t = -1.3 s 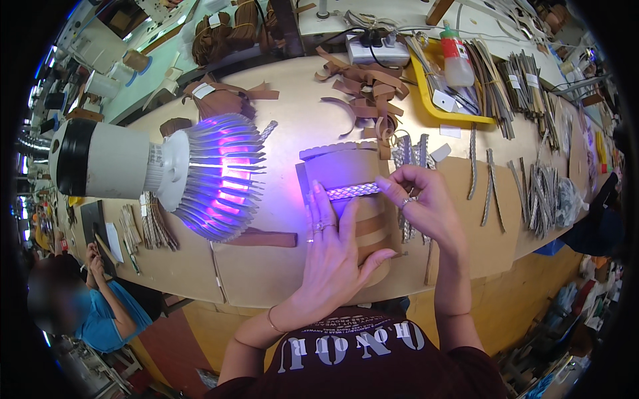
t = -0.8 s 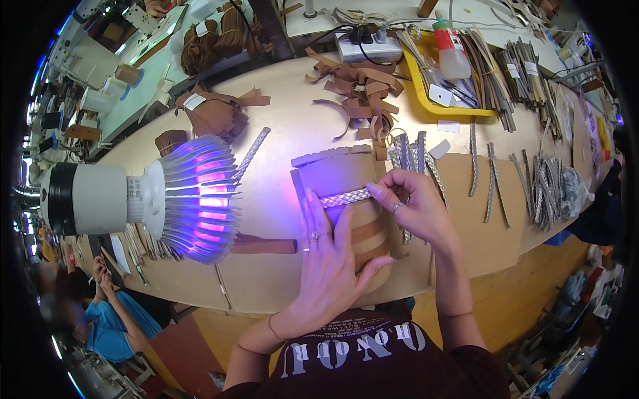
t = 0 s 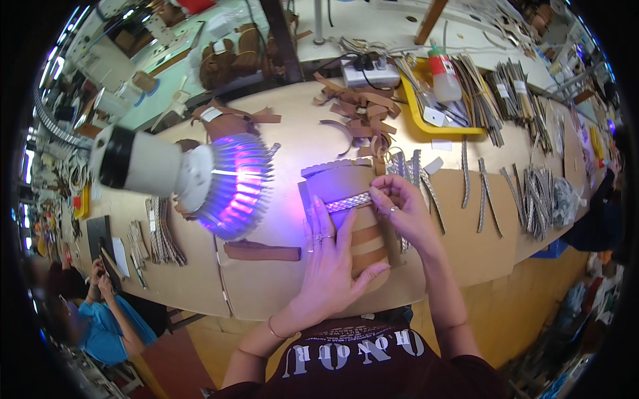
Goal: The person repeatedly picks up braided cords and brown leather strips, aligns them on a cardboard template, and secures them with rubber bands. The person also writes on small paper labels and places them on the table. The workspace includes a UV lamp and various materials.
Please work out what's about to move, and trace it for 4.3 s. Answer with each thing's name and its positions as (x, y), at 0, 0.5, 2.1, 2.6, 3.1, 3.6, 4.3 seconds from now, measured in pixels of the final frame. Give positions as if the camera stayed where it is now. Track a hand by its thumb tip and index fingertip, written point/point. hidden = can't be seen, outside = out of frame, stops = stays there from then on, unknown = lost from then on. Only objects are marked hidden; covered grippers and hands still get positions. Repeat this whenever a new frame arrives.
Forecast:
silver braided strip: (345, 203) (339, 207) (345, 210) (342, 208) (347, 193) (348, 192) (329, 170)
left hand: (381, 266)/(348, 209) (379, 260)/(356, 209) (383, 256)/(362, 214) (394, 259)/(367, 210) (404, 257)/(382, 197) (365, 245)/(327, 190) (351, 215)/(315, 172)
right hand: (371, 198)/(372, 186) (378, 193)/(378, 181) (370, 207)/(374, 213) (368, 201)/(371, 201) (406, 177)/(402, 185) (388, 190)/(392, 201) (381, 161)/(383, 170)

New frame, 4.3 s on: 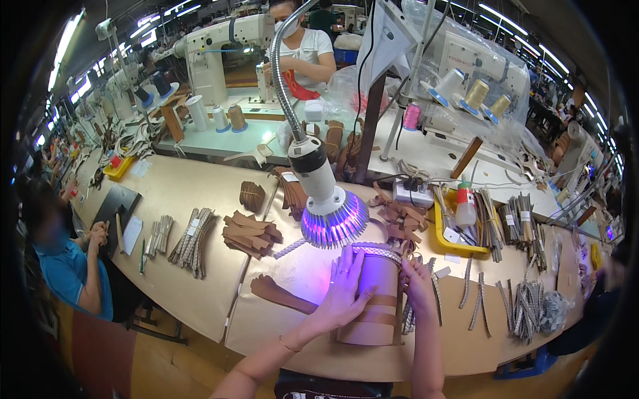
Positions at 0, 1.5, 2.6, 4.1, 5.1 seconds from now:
silver braided strip: (369, 250) (386, 250) stops
silver braided strip: (437, 297) (445, 308) (452, 298) hidden (441, 317)
silver braided strip: (485, 309) (485, 309) (485, 309) (451, 339) (400, 373)
left hand: (377, 286)/(358, 249) (310, 307)/(318, 300) (401, 372)/(413, 347) (457, 313)/(456, 300) (364, 378)/(374, 374)
right hand: (405, 259)/(404, 267) (450, 316)/(447, 319) (460, 316)/(455, 319) (453, 343)/(448, 339) (423, 365)/(422, 358)

